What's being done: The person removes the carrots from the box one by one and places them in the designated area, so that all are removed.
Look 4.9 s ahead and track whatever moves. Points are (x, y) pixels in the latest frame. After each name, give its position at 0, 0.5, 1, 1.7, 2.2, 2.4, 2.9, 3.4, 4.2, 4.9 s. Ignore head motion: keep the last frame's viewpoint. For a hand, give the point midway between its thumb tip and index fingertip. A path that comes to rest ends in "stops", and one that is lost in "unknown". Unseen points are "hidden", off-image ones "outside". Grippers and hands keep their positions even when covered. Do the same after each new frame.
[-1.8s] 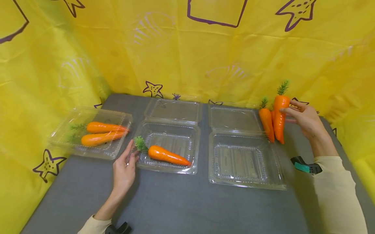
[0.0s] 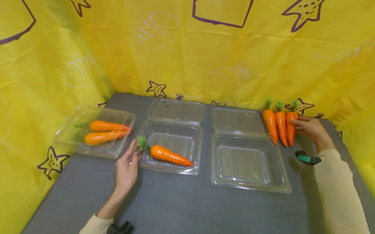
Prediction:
orange toy carrot: (291, 126) (292, 129) (297, 131) stops
right hand: (295, 119) (298, 119) (304, 110) (284, 95) (259, 100) (248, 102) (230, 109) (209, 110) (190, 112) (166, 134)

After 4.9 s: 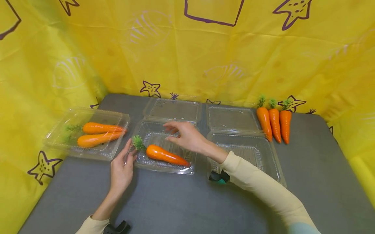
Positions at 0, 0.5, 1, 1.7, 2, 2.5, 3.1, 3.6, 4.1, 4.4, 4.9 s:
orange toy carrot: (164, 155) (163, 155) (163, 154) (163, 137) (167, 132) (177, 128) (195, 120) (215, 116) (232, 114) (244, 113) (267, 113)
right hand: (161, 134) (157, 151) (159, 154) (160, 137) (164, 132) (174, 125) (194, 118) (215, 111) (231, 108) (246, 108) (269, 107)

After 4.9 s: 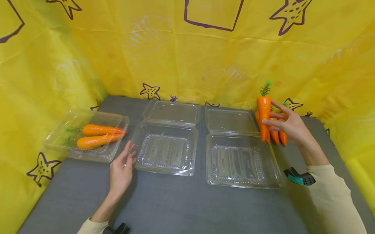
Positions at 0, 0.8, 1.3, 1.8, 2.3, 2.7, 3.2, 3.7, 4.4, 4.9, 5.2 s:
orange toy carrot: (264, 115) (285, 123) (296, 124) (297, 127) (294, 128) (295, 129) (299, 130) stops
left hand: (127, 149) (127, 149) (127, 149) (127, 149) (127, 149) (127, 149) (127, 149) (130, 147) (99, 137) (68, 136) (65, 136)
right hand: (267, 109) (288, 116) (300, 118) (300, 123) (297, 125) (301, 124) (298, 111) (274, 104) (235, 105) (201, 112) (175, 115)

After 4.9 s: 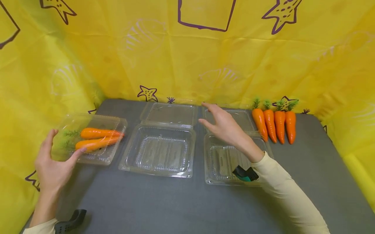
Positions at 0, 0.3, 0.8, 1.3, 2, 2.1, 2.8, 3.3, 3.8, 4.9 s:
left hand: (66, 140) (62, 140) (45, 141) (49, 147) (50, 150) (50, 150) (53, 150) (56, 150) (52, 150) (59, 146)
right hand: (198, 112) (171, 116) (136, 123) (108, 139) (92, 157) (90, 158) (97, 155) (99, 158) (99, 152) (105, 148)

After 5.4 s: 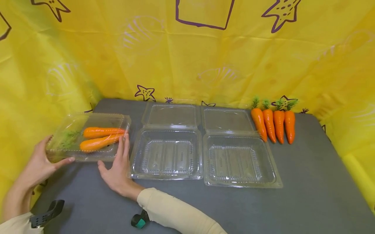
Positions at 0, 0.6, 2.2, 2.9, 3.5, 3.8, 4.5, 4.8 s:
orange toy carrot: (102, 132) (104, 132) (104, 133) (101, 135) (98, 140) stops
right hand: (106, 148) (109, 147) (116, 148) (106, 153) (99, 146) (96, 140) (99, 123) (102, 115)

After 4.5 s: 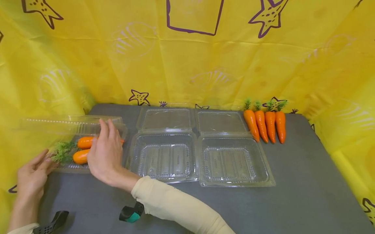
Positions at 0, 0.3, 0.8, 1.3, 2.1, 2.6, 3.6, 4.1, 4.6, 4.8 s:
clear plastic clamshell box: (84, 145) (85, 144) (87, 143) (88, 141) (91, 140) (91, 142) stops
left hand: (43, 155) (43, 155) (42, 156) (43, 157) (45, 156) (44, 158) (40, 163) stops
right hand: (93, 128) (96, 119) (102, 108) (112, 106) (124, 109) (125, 120) (103, 120) (90, 133) (93, 146) (93, 147)

